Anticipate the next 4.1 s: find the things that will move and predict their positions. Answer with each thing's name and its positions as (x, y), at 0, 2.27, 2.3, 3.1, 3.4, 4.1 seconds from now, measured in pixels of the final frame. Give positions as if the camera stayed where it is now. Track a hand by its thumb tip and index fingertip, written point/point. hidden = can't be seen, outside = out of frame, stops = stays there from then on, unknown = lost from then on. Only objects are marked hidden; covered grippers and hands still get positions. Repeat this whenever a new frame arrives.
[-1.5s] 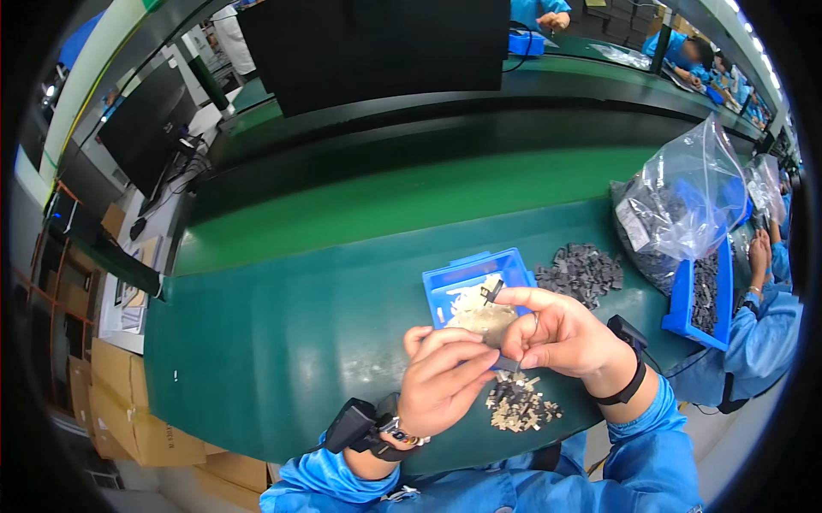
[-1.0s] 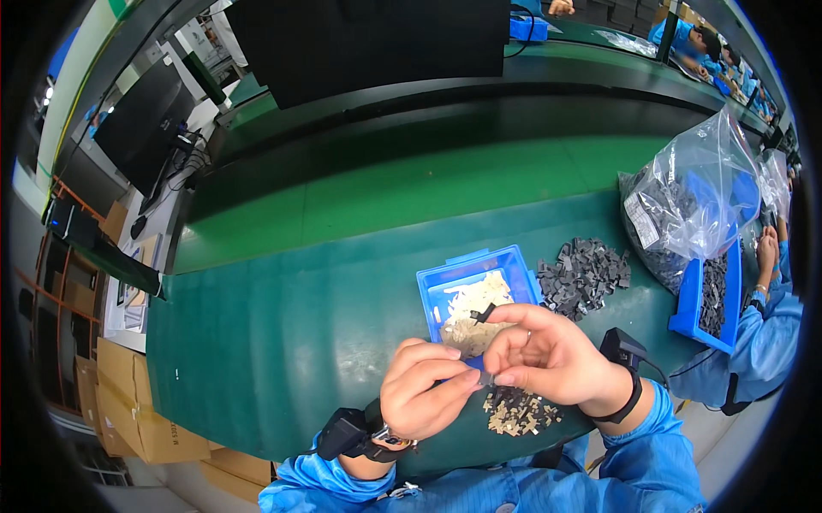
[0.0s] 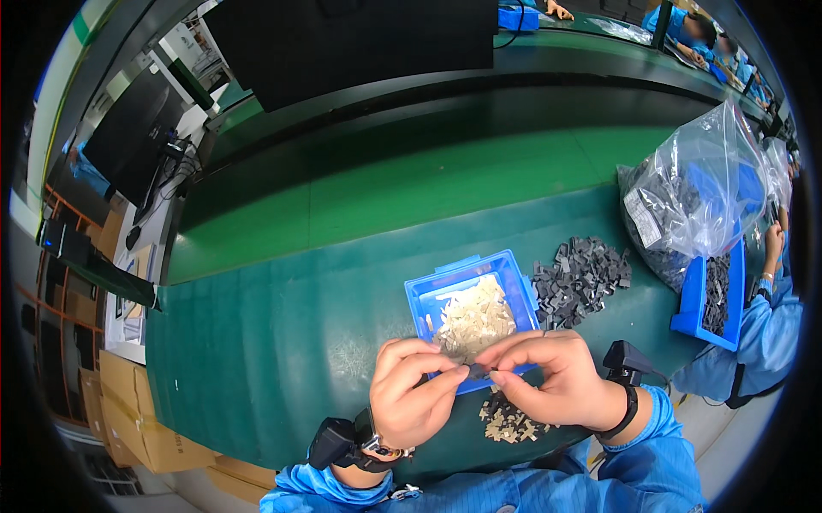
small dark gray plastic part: (478, 372) (485, 387) (485, 387) (493, 393) hidden hidden
left hand: (452, 374)/(462, 372) (457, 386)/(471, 385) (458, 386)/(471, 385) (482, 382)/(481, 379) (482, 396)/(464, 386) (463, 363)/(466, 363)
right hand: (496, 379)/(497, 374) (491, 397)/(498, 387) (493, 397)/(498, 385) (493, 405)/(493, 384) (680, 328)/(678, 326) (549, 407)/(542, 394)

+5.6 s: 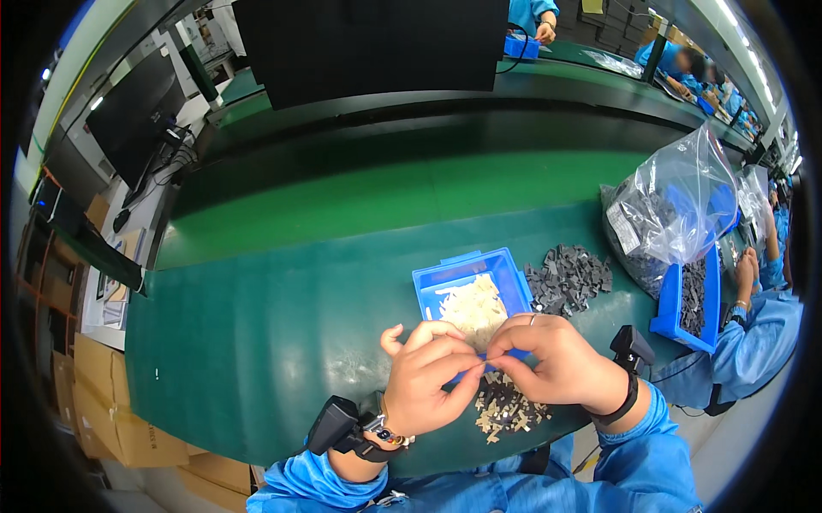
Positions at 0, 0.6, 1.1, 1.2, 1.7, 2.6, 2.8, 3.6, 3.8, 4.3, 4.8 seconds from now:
small black adhesive sticker: (484, 360) (469, 352) (462, 348) (461, 349) (459, 352) (475, 353) (473, 352) (470, 356) (463, 351) (469, 345) (469, 357)
left hand: (477, 371)/(476, 371) (468, 362)/(466, 360) (459, 357)/(457, 355) (458, 357)/(456, 356) (451, 351)/(449, 351) (465, 362)/(466, 357) (462, 360)/(466, 356) (461, 361)/(461, 363) (453, 356)/(452, 358) (444, 355)/(453, 350) (454, 364)/(458, 360)
right hand: (497, 362)/(495, 359) (483, 357)/(472, 353) (476, 359)/(465, 350) (473, 361)/(465, 351) (496, 337)/(490, 328) (484, 359)/(483, 354) (485, 361)/(477, 354) (484, 362)/(480, 358) (488, 359)/(484, 354) (499, 348)/(488, 336) (489, 365)/(487, 354)

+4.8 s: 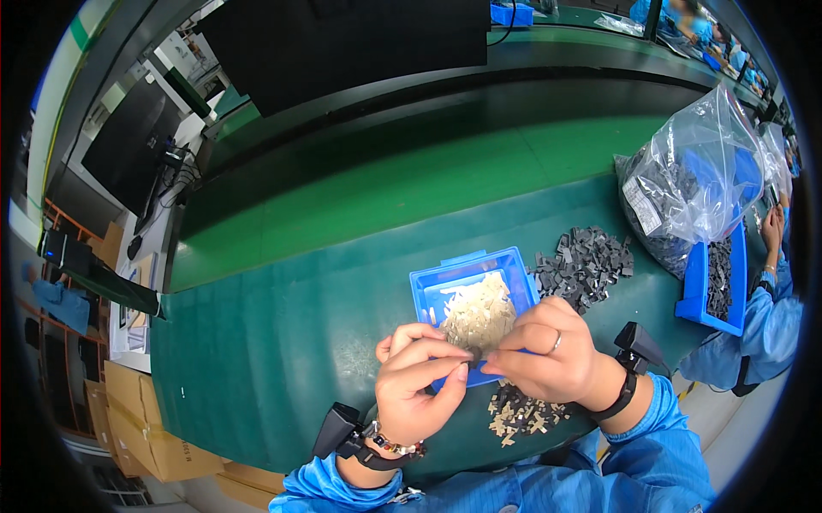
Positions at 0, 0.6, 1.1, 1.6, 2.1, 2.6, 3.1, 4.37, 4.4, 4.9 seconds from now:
small dark gray plastic part: hidden hidden hidden hidden hidden hidden (464, 347) (473, 357) (473, 357) (480, 363)
left hand: (463, 369)/(466, 366) (469, 362)/(469, 337) (477, 367)/(481, 339) (471, 357)/(478, 345) (425, 348)/(406, 319) (443, 333)/(439, 316) (449, 349)/(446, 346) (456, 363)/(451, 367) (456, 363)/(451, 366) (460, 367)/(454, 375)
right hand: (498, 370)/(493, 361) (568, 292)/(565, 280) (553, 293)/(548, 264) (544, 304)/(541, 263) (483, 334)/(440, 283) (482, 329)/(459, 270) (490, 349)/(483, 327) (489, 363)/(490, 357) stops

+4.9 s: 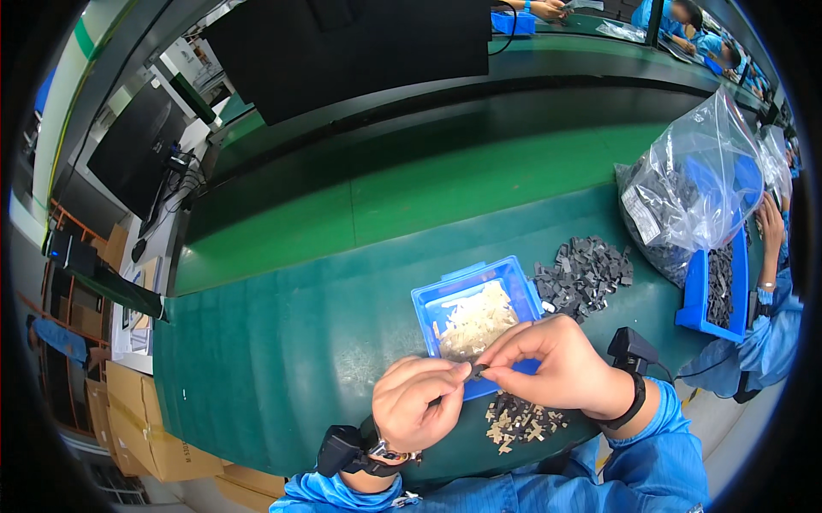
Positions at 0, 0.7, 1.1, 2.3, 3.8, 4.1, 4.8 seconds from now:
small dark gray plastic part: (478, 371) (479, 386) (473, 388) hidden hidden hidden hidden
left hand: (458, 375)/(452, 382) (470, 387)/(458, 382) (468, 387)/(453, 386) (465, 371)/(462, 360) unknown
right hand: (490, 375)/(489, 368) (487, 400)/(503, 387) (489, 402)/(472, 387) (725, 294)/(731, 276) (521, 450)/(506, 441) (524, 447)/(514, 439) (526, 445)/(524, 437)

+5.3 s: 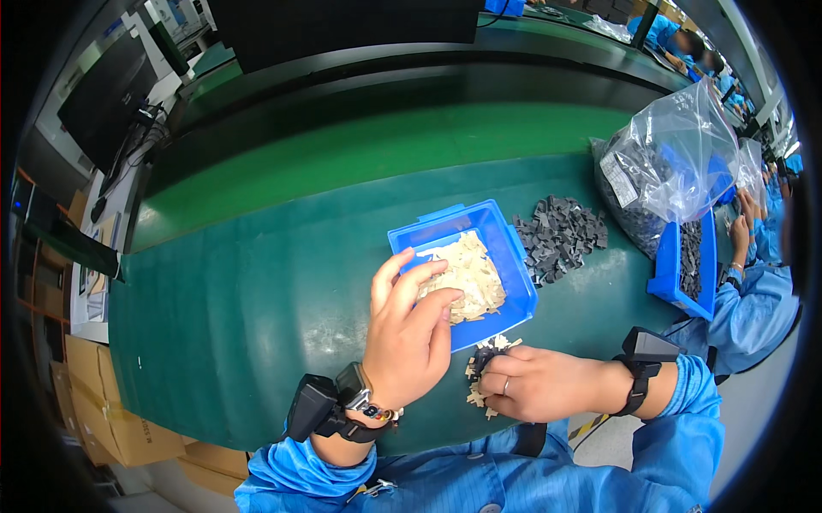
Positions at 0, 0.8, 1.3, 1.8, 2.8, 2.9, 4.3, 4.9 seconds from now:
right hand: (504, 408)/(507, 402) (506, 434)/(507, 425) (470, 329)/(473, 317) (467, 324)/(453, 309) (464, 317)/(456, 309) (465, 317)/(457, 308) (472, 326)/(458, 310) (490, 308)/(478, 291)

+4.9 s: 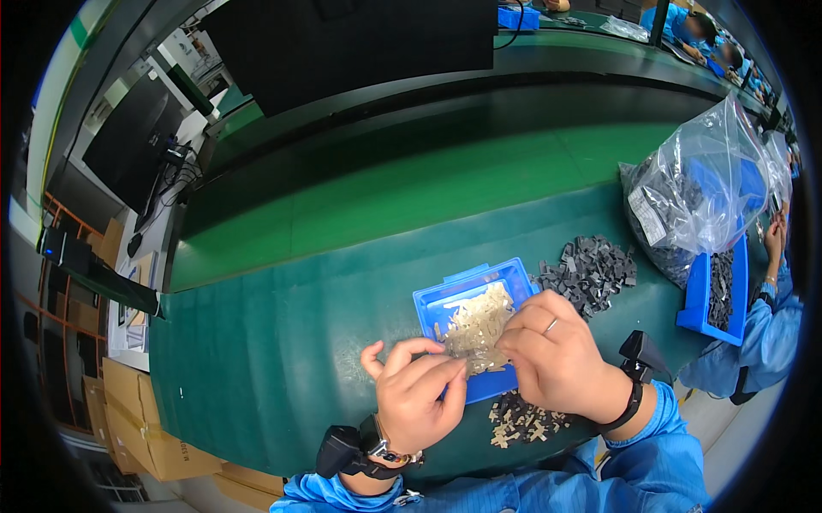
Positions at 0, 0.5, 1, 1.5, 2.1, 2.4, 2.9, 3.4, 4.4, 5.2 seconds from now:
small dark gray plastic part: hidden hidden hidden hidden hidden hidden hidden (523, 357) (483, 374) (483, 377)
left hand: (455, 369)/(462, 368) (466, 381)/(465, 376) (466, 374)/(469, 372) (455, 373)/(453, 358) (463, 374)/(462, 366) (468, 372)/(473, 360) (470, 372)/(472, 361) (472, 374)/(477, 364) (458, 377)/(465, 378) unknown
right hand: (513, 359)/(501, 346) (505, 388)/(487, 379) (496, 380)/(489, 366) (581, 273)/(581, 260) (599, 257)/(589, 223) (548, 323)/(538, 284) (592, 277)/(589, 239) (538, 356)/(530, 311) (501, 381)/(498, 375) (498, 381)/(499, 376)

